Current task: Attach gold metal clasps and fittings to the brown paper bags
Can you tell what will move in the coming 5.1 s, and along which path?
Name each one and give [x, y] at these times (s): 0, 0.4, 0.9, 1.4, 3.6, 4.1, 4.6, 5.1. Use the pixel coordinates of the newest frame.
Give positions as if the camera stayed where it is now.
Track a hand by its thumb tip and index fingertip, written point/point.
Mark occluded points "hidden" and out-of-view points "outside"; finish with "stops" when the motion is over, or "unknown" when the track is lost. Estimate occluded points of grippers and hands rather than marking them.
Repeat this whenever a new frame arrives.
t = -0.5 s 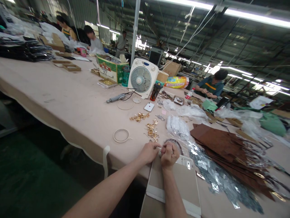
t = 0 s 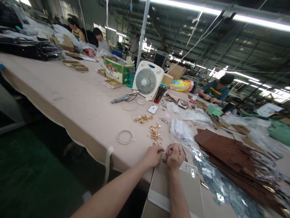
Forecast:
beige handbag panel with handle: [176, 189] [178, 188] [197, 197] [223, 213] outside stops
gray wrapped hand tool: [170, 156] [169, 154] [177, 178] outside hidden hidden hidden [237, 211]
long cream tape strip: [108, 162] [108, 162] hidden hidden [105, 155] [90, 190] [89, 199] [114, 187]
left hand: [162, 153]/[166, 152] [162, 153]/[167, 152] [164, 153]/[166, 151] [167, 154]/[166, 150] [103, 154]/[103, 150] [108, 154]/[105, 159] [122, 153]/[122, 157] [150, 166]/[147, 168]
right hand: [176, 143]/[172, 151] [176, 145]/[172, 154] [194, 169]/[184, 175] outside/[251, 214] unknown

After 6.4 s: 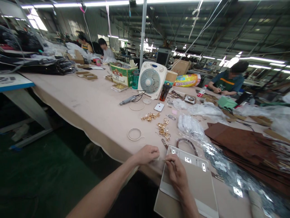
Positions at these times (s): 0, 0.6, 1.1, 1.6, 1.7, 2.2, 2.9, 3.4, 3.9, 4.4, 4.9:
beige handbag panel with handle: [188, 183] [196, 183] [191, 182] [187, 183] stops
long cream tape strip: [132, 173] [141, 170] [140, 171] [140, 170] [141, 170] [132, 176] [128, 178] [130, 175] [130, 176] [131, 175] [132, 175]
left hand: [158, 156]/[157, 159] [163, 156]/[160, 160] [163, 155]/[160, 160] [163, 155]/[160, 159] [163, 155]/[160, 159] [159, 161]/[163, 152] [157, 165]/[163, 147] [157, 164]/[159, 160] [157, 163]/[158, 165] [157, 163]/[156, 164] [157, 157]/[157, 160]
right hand: [169, 162]/[167, 163] [212, 165]/[210, 168] [208, 163]/[209, 168] [205, 165]/[206, 166] [205, 166]/[205, 163] [202, 162]/[202, 160] [158, 160]/[156, 154] [159, 162]/[157, 161] [158, 163]/[158, 164] [157, 163]/[156, 163] [181, 163]/[179, 162]

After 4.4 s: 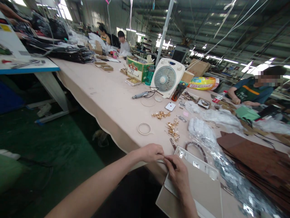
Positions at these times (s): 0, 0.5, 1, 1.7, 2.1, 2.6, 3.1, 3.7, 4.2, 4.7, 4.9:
long cream tape strip: [138, 165] [140, 165] [148, 163] [147, 164] [150, 163] [146, 162] [139, 166] [140, 164] stops
left hand: [164, 159]/[163, 161] [166, 154]/[165, 157] [170, 152]/[167, 156] [171, 152]/[168, 156] [170, 150]/[167, 154] [169, 149]/[169, 149] [164, 155]/[169, 141] [166, 156]/[167, 156] [168, 154]/[165, 158] [168, 148]/[167, 152] [168, 148]/[167, 152]
right hand: [165, 160]/[164, 159] [191, 164]/[188, 164] [205, 163]/[201, 165] [199, 161]/[197, 161] [199, 159]/[197, 155] [204, 161]/[200, 156] [177, 155]/[176, 148] [168, 155]/[165, 154] [170, 155]/[166, 155] [195, 154]/[192, 153] [191, 153]/[188, 153]

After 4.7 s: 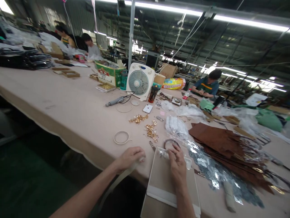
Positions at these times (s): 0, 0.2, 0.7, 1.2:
right hand: [170, 153]/[168, 152] [167, 152]/[165, 153] [163, 153]/[161, 154] [161, 153]/[164, 147]

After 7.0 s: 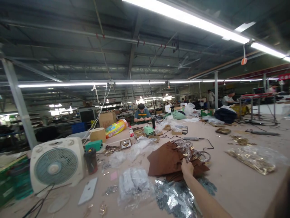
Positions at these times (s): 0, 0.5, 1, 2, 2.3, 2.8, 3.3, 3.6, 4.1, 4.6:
brown bag with handle: [165, 159] [162, 202] outside outside outside stops

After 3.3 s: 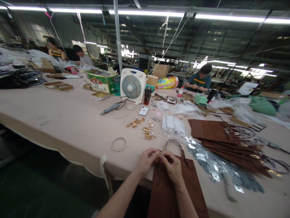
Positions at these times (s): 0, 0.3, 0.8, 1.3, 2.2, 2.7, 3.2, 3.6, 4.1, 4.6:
small gold metal clasp: [158, 154] [158, 153] [158, 155] [160, 157] [161, 158] [154, 157] [149, 156] [149, 156] hidden hidden
thin white tape roll: [119, 144] [119, 144] [119, 144] [119, 144] [119, 144] [119, 144] [119, 144] [120, 145] [128, 150] [128, 150]
left hand: [159, 153]/[159, 154] [160, 156]/[161, 152] [160, 155]/[160, 154] [161, 159]/[162, 156] [160, 160]/[161, 158] [153, 159]/[156, 157] [136, 162]/[140, 155] [120, 154]/[126, 147] [129, 160]/[134, 156] [130, 157]/[136, 152]

